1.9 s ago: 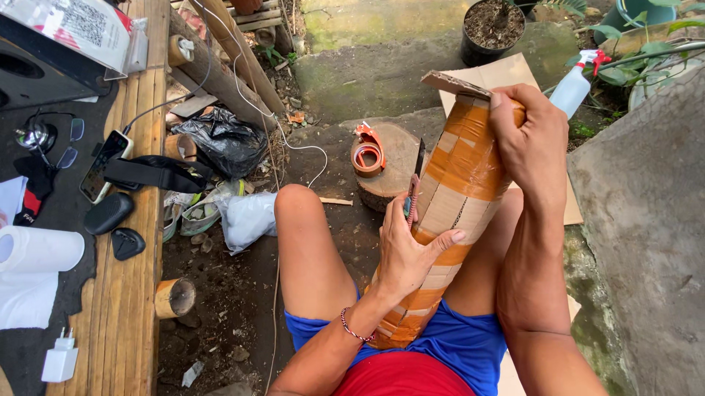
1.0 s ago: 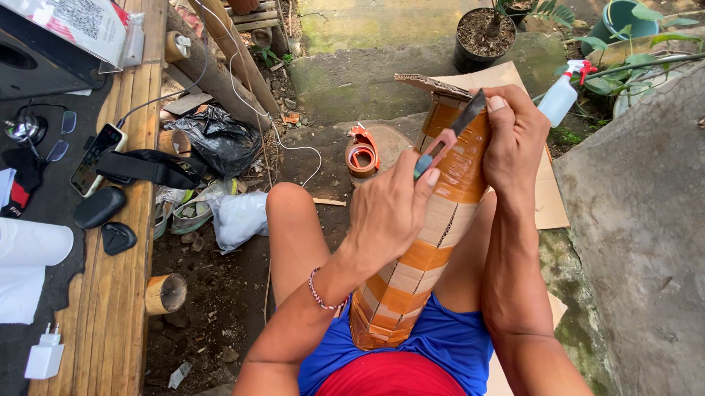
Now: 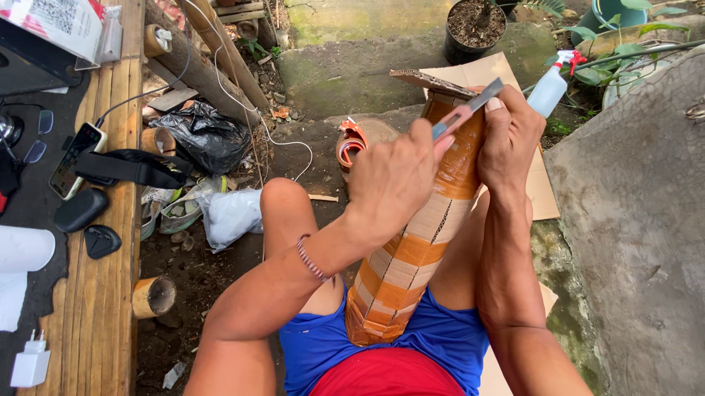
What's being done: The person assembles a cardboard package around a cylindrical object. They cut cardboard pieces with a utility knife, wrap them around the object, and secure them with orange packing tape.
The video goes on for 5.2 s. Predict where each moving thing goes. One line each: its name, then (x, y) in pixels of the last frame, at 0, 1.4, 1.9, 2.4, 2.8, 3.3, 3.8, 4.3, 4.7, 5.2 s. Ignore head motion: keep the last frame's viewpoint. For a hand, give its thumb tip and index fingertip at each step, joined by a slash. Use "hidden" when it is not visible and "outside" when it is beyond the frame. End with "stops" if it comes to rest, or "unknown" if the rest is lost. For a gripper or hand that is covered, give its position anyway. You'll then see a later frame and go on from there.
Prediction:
taped cylindrical cardboard package: (424, 220) (427, 206) (434, 208) (429, 207) (429, 205) (434, 201) (434, 200) (441, 195) (459, 203) (448, 121)
pink and blue utility knife: (460, 114) (392, 103) (397, 115) (380, 110) (359, 113) (362, 109) (364, 105) (361, 122) (390, 150) (339, 94)
left hand: (450, 138)/(417, 146) (439, 127)/(408, 136) (436, 136)/(407, 142) (426, 134)/(401, 143) (421, 133)/(404, 143) (427, 122)/(414, 138) (426, 114)/(417, 135) (410, 136)/(404, 155) (450, 229)/(431, 184) (412, 156)/(412, 96)
right hand: (495, 96)/(477, 92) (479, 109)/(480, 99) (493, 116)/(487, 102) (493, 113)/(480, 99) (496, 112)/(478, 94) (501, 109)/(483, 90) (507, 111)/(491, 94) (528, 118)/(511, 108) (543, 164)/(537, 137) (483, 152)/(512, 95)

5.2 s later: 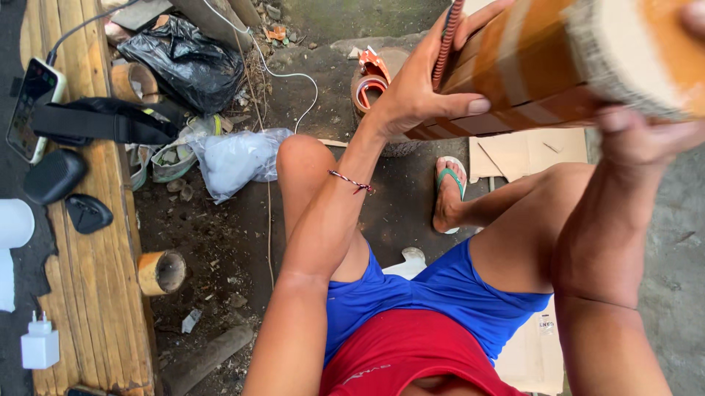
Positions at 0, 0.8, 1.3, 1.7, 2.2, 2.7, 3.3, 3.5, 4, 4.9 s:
taped cylindrical cardboard package: (540, 66) (530, 41) (499, 59) (501, 62) (486, 44) (527, 12) (533, 12) (534, 8) (520, 51) (485, 148)
pink and blue utility knife: (448, 38) (414, 91) (402, 119) (420, 107) stops
orange tape dispenser: (371, 85) (371, 85) (371, 85) (375, 79) (371, 82) (354, 73) (363, 44) (374, 50) outside (430, 131)
left hand: (476, 113)/(482, 22) (387, 114)/(377, 112) (387, 134)/(384, 126) (389, 101)/(375, 91) (387, 107)/(371, 99) (351, 64)/(360, 75) (338, 93)/(347, 48) (350, 90)/(360, 58) outside (392, 206)/(388, 142)
right hand: (597, 119)/(659, 30) (569, 41)/outside (579, 14)/outside (569, 42)/outside (535, 31)/outside outside outside outside outside (600, 86)/(481, 107)

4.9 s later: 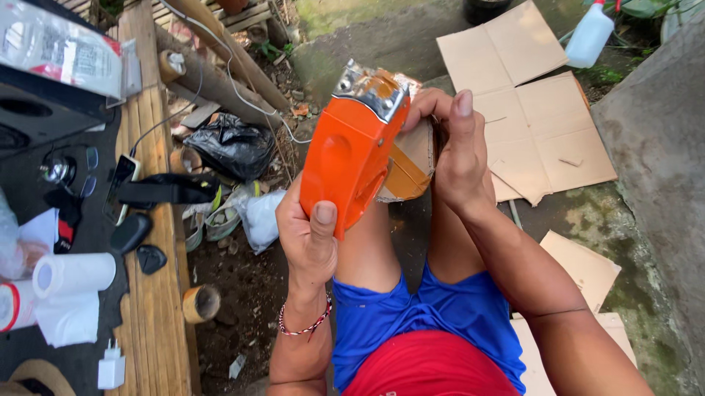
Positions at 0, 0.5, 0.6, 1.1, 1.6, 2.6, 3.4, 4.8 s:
taped cylindrical cardboard package: (410, 160) (381, 189) (385, 186) (386, 174) (386, 174) (370, 266) (385, 232) (373, 208)
orange tape dispenser: (352, 152) (330, 211) (330, 218) (343, 245) (324, 225) (296, 160) (327, 131) (333, 280)
left hand: (325, 207)/(338, 168) (311, 263)/(326, 220) (309, 272)/(324, 223) (321, 302)/(336, 246) (330, 269)/(325, 229) (245, 191)/(279, 184) (269, 150)/(313, 160) (329, 338)/(326, 280)
right hand: (466, 98)/(407, 131) (425, 141)/(381, 164) (430, 136)/(390, 165) (416, 139)/(388, 150) (402, 227)/(393, 212) (368, 258)/(356, 236) (409, 204)/(393, 179) (387, 220)/(379, 205)

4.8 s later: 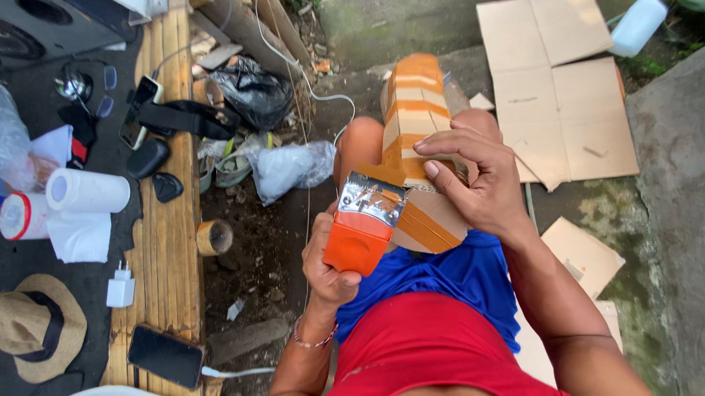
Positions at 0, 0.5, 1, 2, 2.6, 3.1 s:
taped cylindrical cardboard package: (419, 154) (421, 179) (427, 121) (432, 117) stops
orange tape dispenser: (363, 225) (333, 109) (346, 77) (364, 137) (394, 242) (397, 236)
left hand: (356, 280)/(353, 228) (334, 166)/(319, 116) (343, 86)/(352, 69) (335, 201)/(354, 160) (374, 296)/(356, 252) (379, 293)/(358, 253)
right hand: (432, 168)/(424, 153) (461, 111)/(426, 126) (463, 97)/(445, 59) (462, 93)/(446, 54) (459, 202)/(444, 195) (467, 171)/(449, 176)

